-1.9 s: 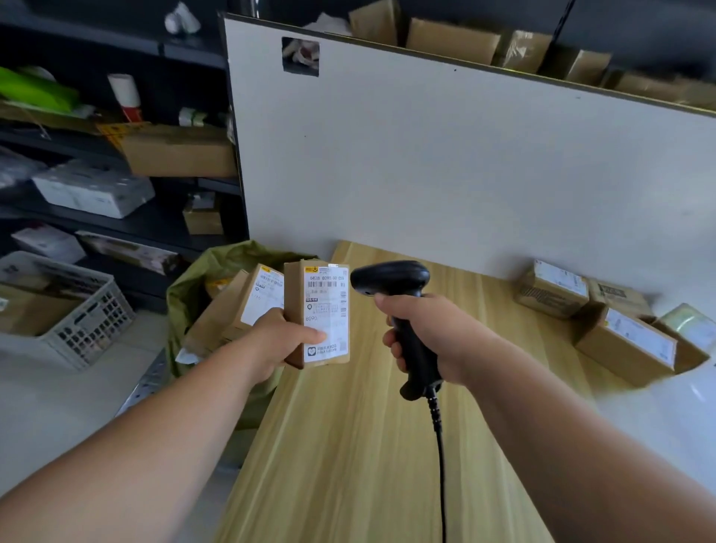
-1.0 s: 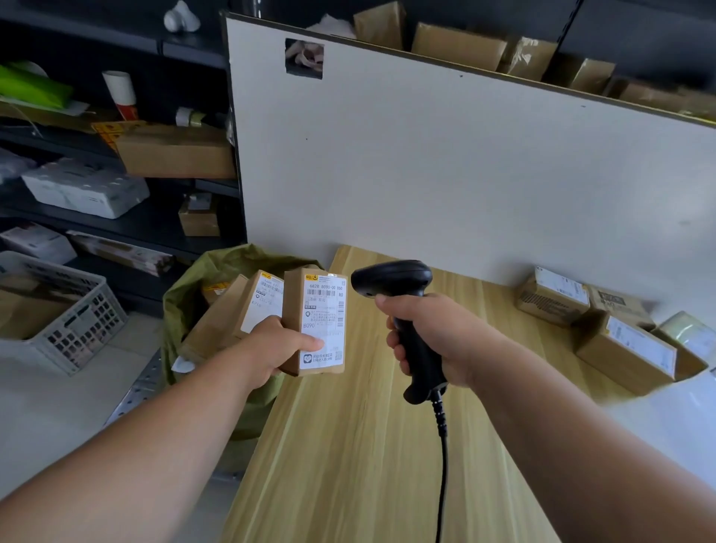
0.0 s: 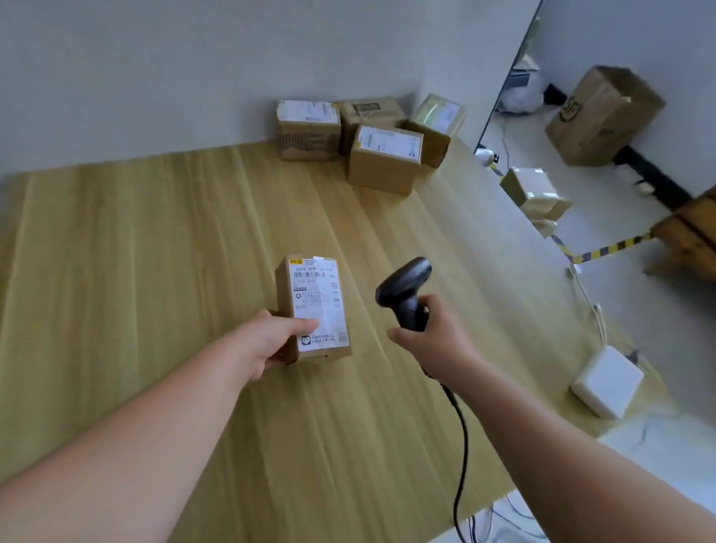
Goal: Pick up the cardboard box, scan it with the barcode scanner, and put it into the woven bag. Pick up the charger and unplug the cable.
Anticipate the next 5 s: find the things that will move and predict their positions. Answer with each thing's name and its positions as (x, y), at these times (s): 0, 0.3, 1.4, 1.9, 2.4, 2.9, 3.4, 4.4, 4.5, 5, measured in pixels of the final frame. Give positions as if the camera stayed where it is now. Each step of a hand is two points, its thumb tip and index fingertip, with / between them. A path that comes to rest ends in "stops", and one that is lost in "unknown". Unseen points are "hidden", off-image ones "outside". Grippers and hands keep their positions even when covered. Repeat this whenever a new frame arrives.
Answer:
black barcode scanner: (411, 311) (477, 300) (479, 329) (472, 322) stops
narrow cardboard box with white label: (314, 308) (374, 297) (414, 294) (409, 301) stops
white charger: (607, 382) (607, 382) (607, 382) (607, 381) (565, 354) (586, 339) (602, 331) (572, 330) (572, 333) (566, 344)
black charger cable: (634, 356) (634, 356) (634, 356) (634, 356) (614, 337) (636, 322) (649, 317) (633, 324) (633, 322) (614, 340)
left hand: (317, 327)/(304, 320) (387, 315)/(370, 304) (461, 302)/(430, 263) (613, 363)/(576, 328) (588, 388)/(544, 342) (610, 374)/(578, 331) (624, 366)/(597, 327) (590, 359)/(580, 312) (592, 360)/(579, 313) (589, 370)/(567, 324)
right hand: (388, 328)/(405, 313) (468, 300)/(473, 308) (505, 340)/(506, 325) (645, 378)/(641, 371) (606, 347)/(594, 354) (625, 318)/(610, 321) (651, 316)/(637, 319) (630, 320)/(641, 322) (628, 322)/(642, 325) (608, 334)/(610, 338)

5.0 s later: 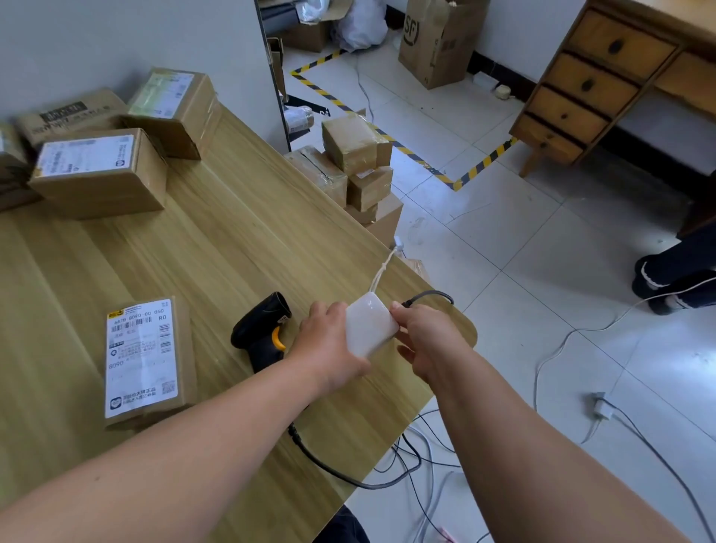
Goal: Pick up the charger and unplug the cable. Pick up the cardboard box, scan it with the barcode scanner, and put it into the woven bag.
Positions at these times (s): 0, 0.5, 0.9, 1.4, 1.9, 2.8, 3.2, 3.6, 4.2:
black barcode scanner: (262, 339) (262, 339) (274, 352) (247, 336) (221, 331) outside hidden hidden hidden
narrow cardboard box with white label: (148, 359) (148, 359) (157, 357) (167, 352) (150, 360) outside hidden hidden hidden
white charger: (369, 324) (350, 329) (358, 323) (358, 323) (358, 323) hidden hidden hidden hidden
left hand: (369, 361)/(348, 310) (334, 325)/(309, 267) (149, 322)/(100, 288) (130, 352)/(90, 358) (134, 365)/(113, 381) outside unknown
right hand: (388, 307)/(390, 310) (378, 310)/(387, 296) (233, 327)/(257, 307) (228, 369)/(225, 286) (171, 358)/(174, 340) unknown

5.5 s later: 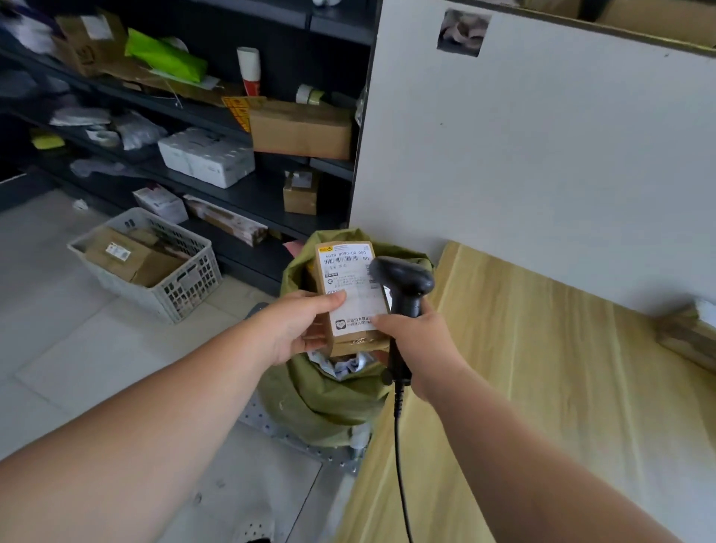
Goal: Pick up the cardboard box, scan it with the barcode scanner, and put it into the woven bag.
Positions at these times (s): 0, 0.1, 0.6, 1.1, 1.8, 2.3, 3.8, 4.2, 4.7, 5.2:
black barcode scanner: (403, 307) (385, 296) (356, 278) (334, 274) (327, 269) (454, 322) outside outside outside outside
narrow cardboard box with white label: (350, 296) (337, 284) (325, 274) (311, 277) (293, 289) (297, 294) stops
green woven bag: (336, 369) (336, 369) (326, 350) (318, 341) (342, 330) stops
left hand: (348, 299)/(343, 302) (329, 286)/(327, 289) (292, 261)/(293, 252) (271, 275)/(285, 249) (275, 273)/(280, 250) (389, 297)/(398, 264) outside outside outside outside
right hand: (372, 317)/(385, 296) (355, 309)/(364, 291) (329, 278)/(342, 276) (317, 279)/(323, 276) (308, 264)/(320, 267) (427, 310)/(436, 322) outside outside outside outside

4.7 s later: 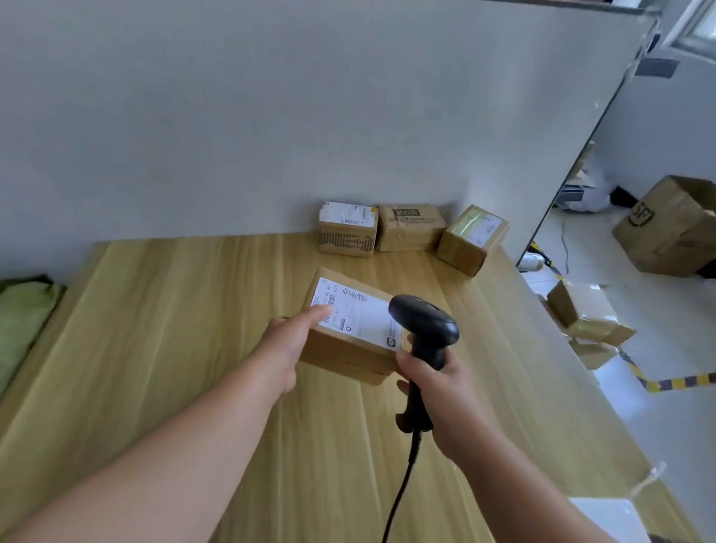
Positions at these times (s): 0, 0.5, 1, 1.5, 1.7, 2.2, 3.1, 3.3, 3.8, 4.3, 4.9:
black barcode scanner: (426, 349) (365, 400) (230, 427) outside outside outside outside outside outside outside outside
wide cardboard box with white label: (352, 326) (229, 359) (130, 370) (40, 358) (24, 355) outside outside outside outside outside outside
green woven bag: (22, 330) (22, 330) (22, 330) (22, 330) (22, 330) (22, 330) (22, 330) (22, 330) (22, 330) (22, 330) outside
left hand: (338, 304)/(322, 319) (211, 425)/(198, 398) (84, 448)/(75, 418) outside outside outside outside outside outside outside outside
right hand: (396, 353)/(401, 347) (320, 416)/(328, 401) (162, 458)/(194, 451) outside outside outside outside outside outside outside outside

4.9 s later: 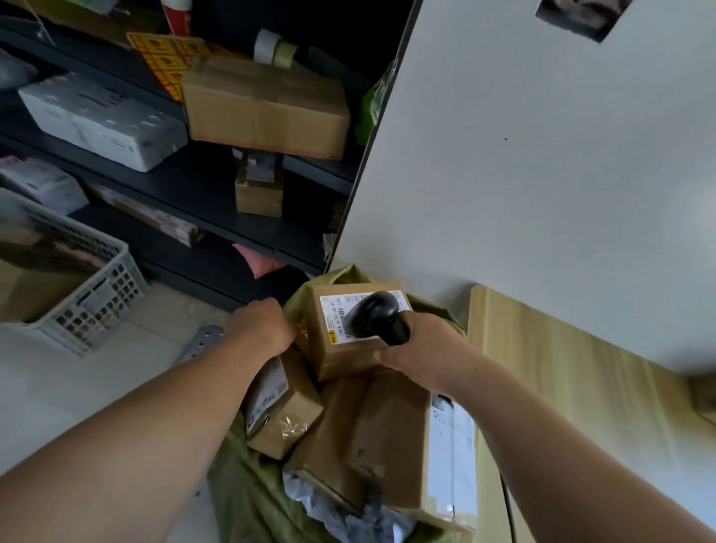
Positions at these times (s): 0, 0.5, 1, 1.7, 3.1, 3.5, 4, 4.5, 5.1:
black barcode scanner: (386, 322) (389, 308) (436, 321) (453, 418) hidden outside outside outside outside
wide cardboard box with white label: (345, 330) (360, 285) (370, 311) stops
small labeled box with black side print: (705, 396) (705, 396) (705, 396) (705, 396) (705, 396) (705, 396) (705, 396) outside outside
green woven bag: (330, 442) (333, 420) (347, 413) (354, 418) (387, 460) stops
left hand: (297, 319)/(276, 321) (304, 251)/(293, 278) (288, 238)/(278, 269) (260, 429)/(258, 429) outside outside outside outside outside
right hand: (375, 346)/(390, 341) (371, 333)/(382, 324) (409, 338)/(418, 326) (417, 438)/(430, 432) unknown

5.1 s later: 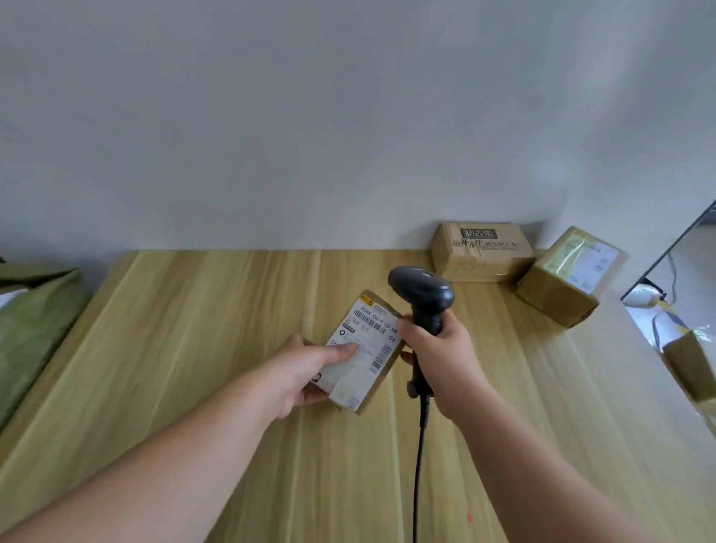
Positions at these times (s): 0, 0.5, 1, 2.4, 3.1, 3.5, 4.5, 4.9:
black barcode scanner: (425, 317) (186, 426) outside outside outside (101, 421) (678, 310) (637, 299)
small labeled box with black side print: (361, 352) (156, 472) outside outside outside outside hidden hidden
left hand: (361, 350)/(334, 351) (107, 533)/(131, 516) outside outside outside (17, 399)/(12, 328) (579, 274)/(537, 241) (572, 274)/(547, 269)
right hand: (398, 322)/(404, 316) (146, 439)/(158, 426) outside outside outside (50, 430)/(88, 423) (649, 306)/(649, 310) (612, 294)/(616, 299)

